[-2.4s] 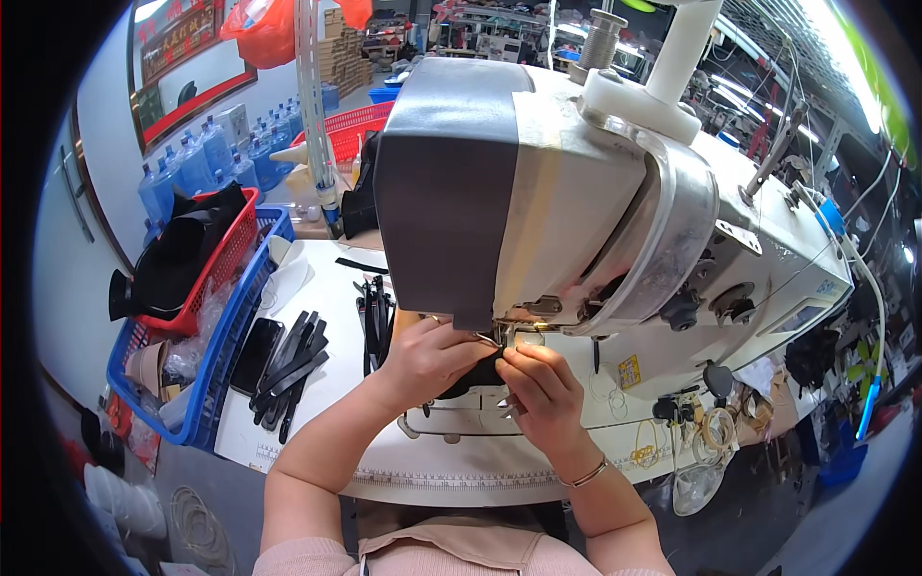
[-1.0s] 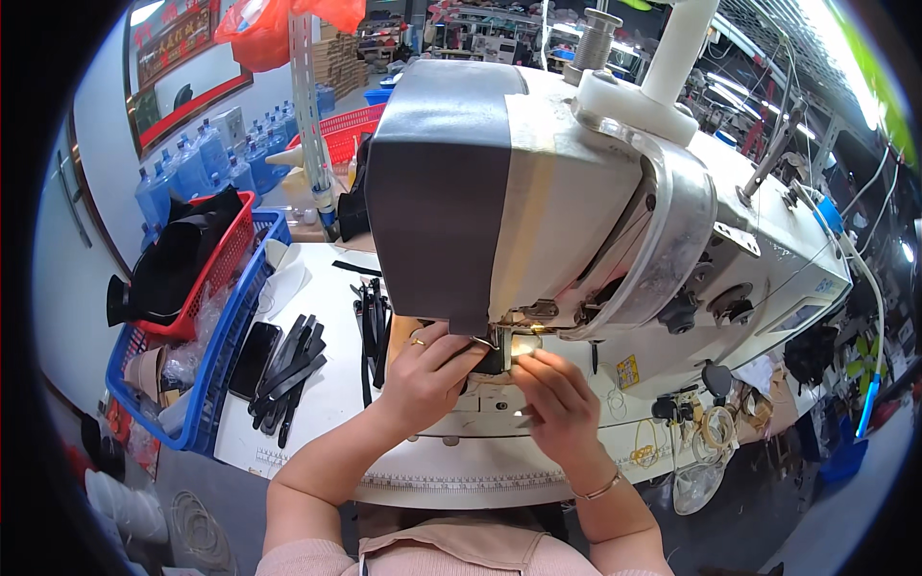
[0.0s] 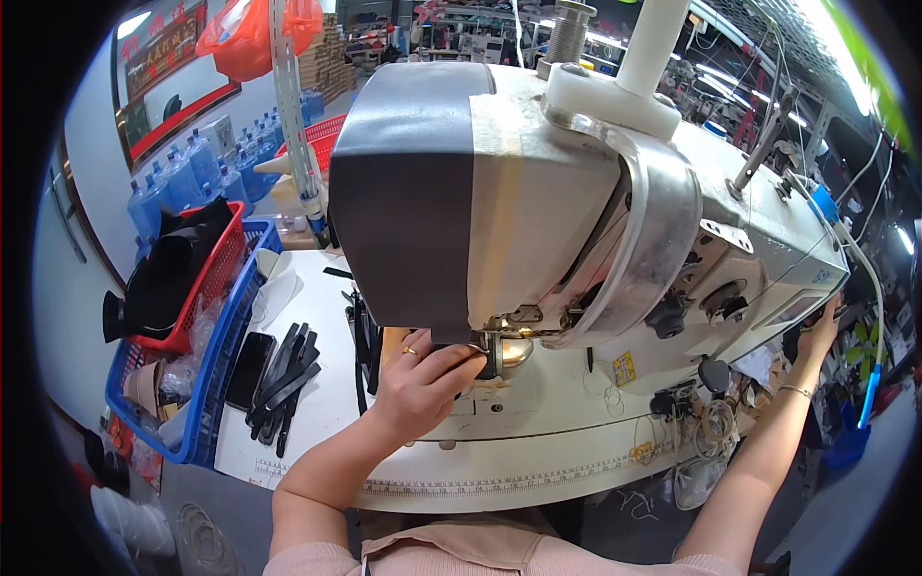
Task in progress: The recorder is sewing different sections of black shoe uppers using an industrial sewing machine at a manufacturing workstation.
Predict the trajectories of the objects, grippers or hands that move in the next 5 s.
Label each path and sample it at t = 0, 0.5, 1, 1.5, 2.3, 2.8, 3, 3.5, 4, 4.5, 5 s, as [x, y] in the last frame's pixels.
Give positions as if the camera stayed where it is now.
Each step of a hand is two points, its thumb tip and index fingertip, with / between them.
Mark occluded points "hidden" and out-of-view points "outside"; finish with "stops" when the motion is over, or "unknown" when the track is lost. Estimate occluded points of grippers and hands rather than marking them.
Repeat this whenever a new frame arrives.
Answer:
small thread snips: hidden hidden hidden hidden hidden hidden hidden [516, 414] [509, 409] [511, 415] [539, 433]
left hand: [454, 375]/[478, 360] [463, 374]/[483, 360] [462, 374]/[483, 360] [462, 380]/[484, 367] [466, 389]/[487, 372] [464, 395]/[487, 375] [464, 394]/[489, 372] [460, 391]/[485, 372] [455, 387]/[480, 368] [456, 376]/[480, 364] [454, 364]/[481, 352]
right hand: [835, 294]/[828, 287] [775, 344]/[773, 346] [715, 360]/[713, 369] [716, 361]/[713, 367] [717, 361]/[714, 369] [716, 362]/[714, 367] [717, 363]/[715, 368] [513, 379]/[504, 363] [504, 384]/[500, 361] [509, 384]/[503, 363] [538, 407]/[531, 395]

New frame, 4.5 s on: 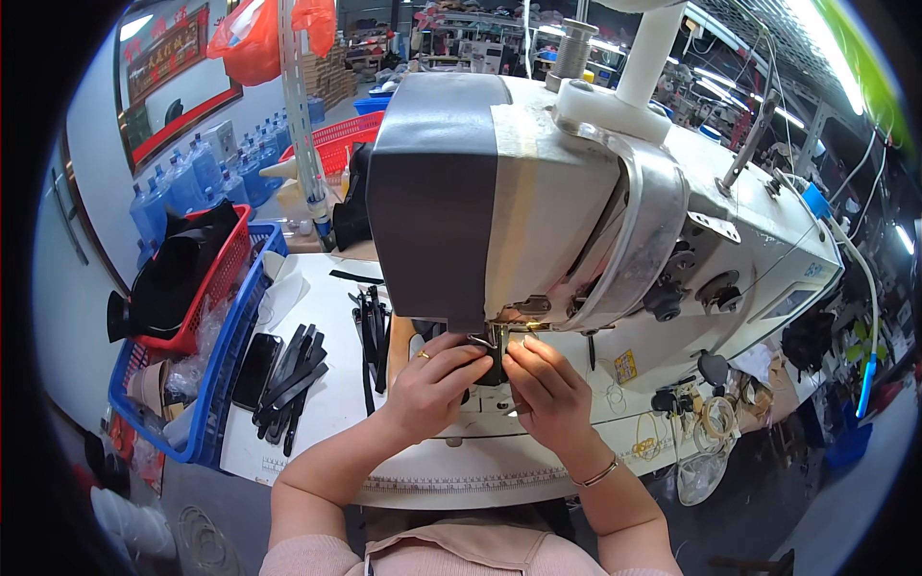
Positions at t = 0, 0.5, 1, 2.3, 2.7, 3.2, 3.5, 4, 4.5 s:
black shoe upper with strap: [490, 369] [483, 356] [430, 347] [356, 408] [330, 389] [344, 443] [391, 463] [449, 443] [429, 441]
small thread snips: [516, 410] [543, 429] [495, 416] [418, 449] [445, 418] [420, 370] [451, 417] hidden hidden
left hand: [462, 373]/[485, 361] [459, 362]/[486, 349] [404, 305]/[405, 297] [313, 379]/[320, 361] [252, 402]/[247, 373] [252, 472]/[247, 462] [298, 427]/[293, 418] [396, 409]/[385, 371] [404, 436]/[384, 429]
right hand: [513, 380]/[508, 360] [541, 404]/[534, 392] [490, 424]/[491, 411] [347, 370]/[341, 355] [394, 420]/[426, 380] [382, 385]/[411, 369] [426, 436]/[414, 424] [463, 416]/[460, 402] [431, 444]/[436, 415]

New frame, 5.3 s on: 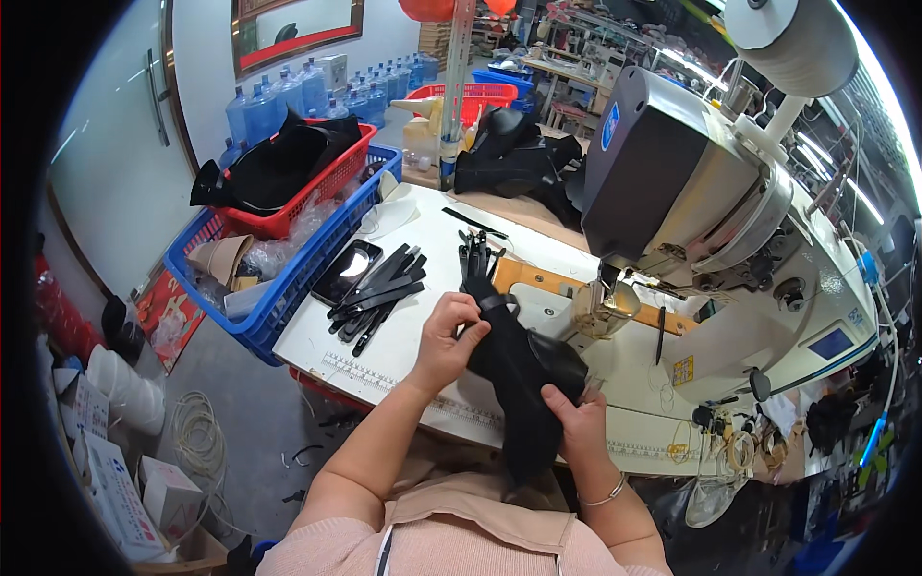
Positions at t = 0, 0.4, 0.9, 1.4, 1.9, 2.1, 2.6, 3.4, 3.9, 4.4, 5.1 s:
black shoe upper with strap: [521, 374] [497, 377] [537, 375] [473, 369] [445, 384] [454, 414] [494, 448] [507, 453] [504, 451] [496, 451] [494, 451]
small thread snips: hidden hidden [640, 386] [553, 292] [550, 357] [549, 400] [547, 400] [542, 400] [531, 398] [533, 401] [543, 411]
left hand: [488, 327]/[478, 320] [441, 296]/[437, 303] [478, 276]/[472, 281] [502, 303]/[494, 285] [435, 420]/[429, 414] [404, 387]/[429, 383] [490, 429]/[502, 397] [499, 422]/[496, 402] [494, 414]/[502, 402] [485, 416]/[496, 404] [490, 424]/[496, 410]
right hand: [544, 387]/[545, 373] [507, 416]/[515, 397] [614, 370]/[619, 374] [532, 274]/[523, 306] [534, 356]/[532, 345] [539, 393]/[512, 401] [538, 409]/[515, 405] [511, 409]/[506, 414] [508, 412]/[495, 413] [505, 406]/[498, 421] [516, 408]/[508, 411]

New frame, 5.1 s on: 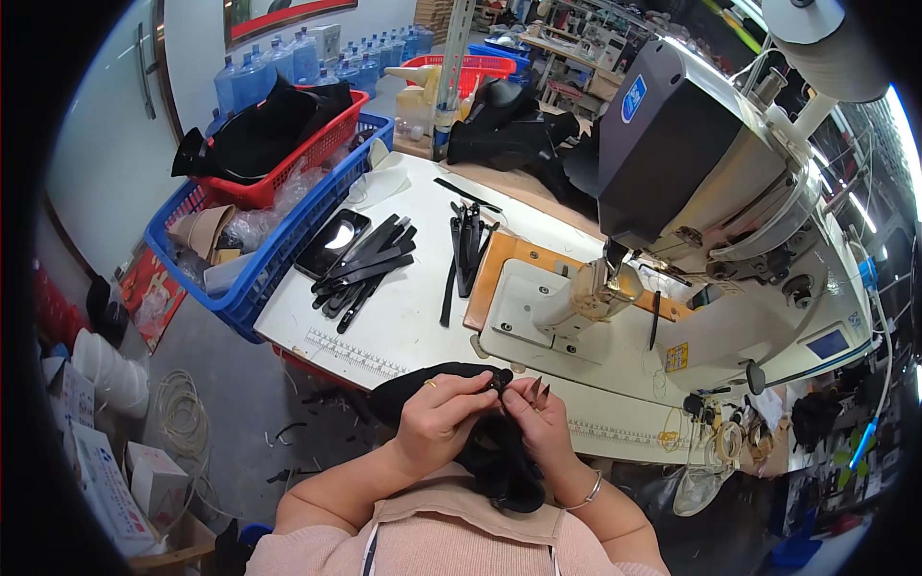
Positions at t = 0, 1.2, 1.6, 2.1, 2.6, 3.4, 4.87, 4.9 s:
black shoe upper with strap: [487, 435] [159, 122] [174, 219] [191, 228] stops
plain black shoe upper: [497, 145] [497, 145] [497, 145] [497, 145] [499, 142] [486, 137] [506, 344] [503, 344]
small thread snips: [539, 393] [576, 380] [580, 385] [604, 386] [603, 404] [587, 374] [641, 400] [641, 400]
left hand: [484, 406]/[491, 391] [108, 140]/[113, 130] [188, 272]/[189, 267] [203, 244]/[203, 236] [451, 164]/[439, 152] [410, 230]/[419, 215] [482, 454]/[502, 456] [481, 455]/[499, 457]
right hand: [511, 390]/[502, 392] [561, 359]/[554, 357] [567, 373]/[561, 372] [588, 379]/[588, 377] [595, 402]/[600, 391] [572, 385]/[590, 358] [561, 355]/[570, 340] [549, 354]/[556, 339]

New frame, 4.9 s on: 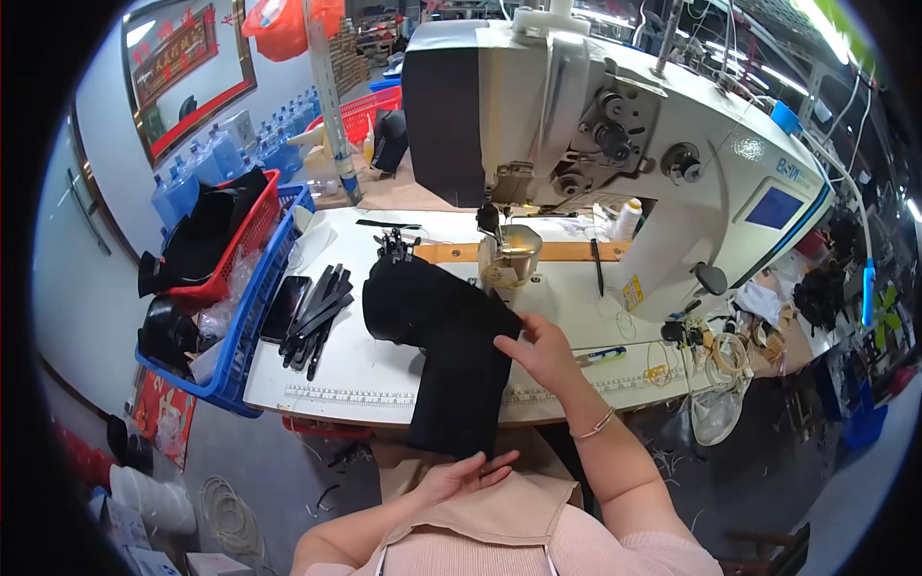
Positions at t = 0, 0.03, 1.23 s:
plain black shoe upper: [449, 346] [448, 347] [492, 376]
left hand: [474, 455]/[498, 452] [474, 457]/[496, 454] [471, 352]/[481, 350]

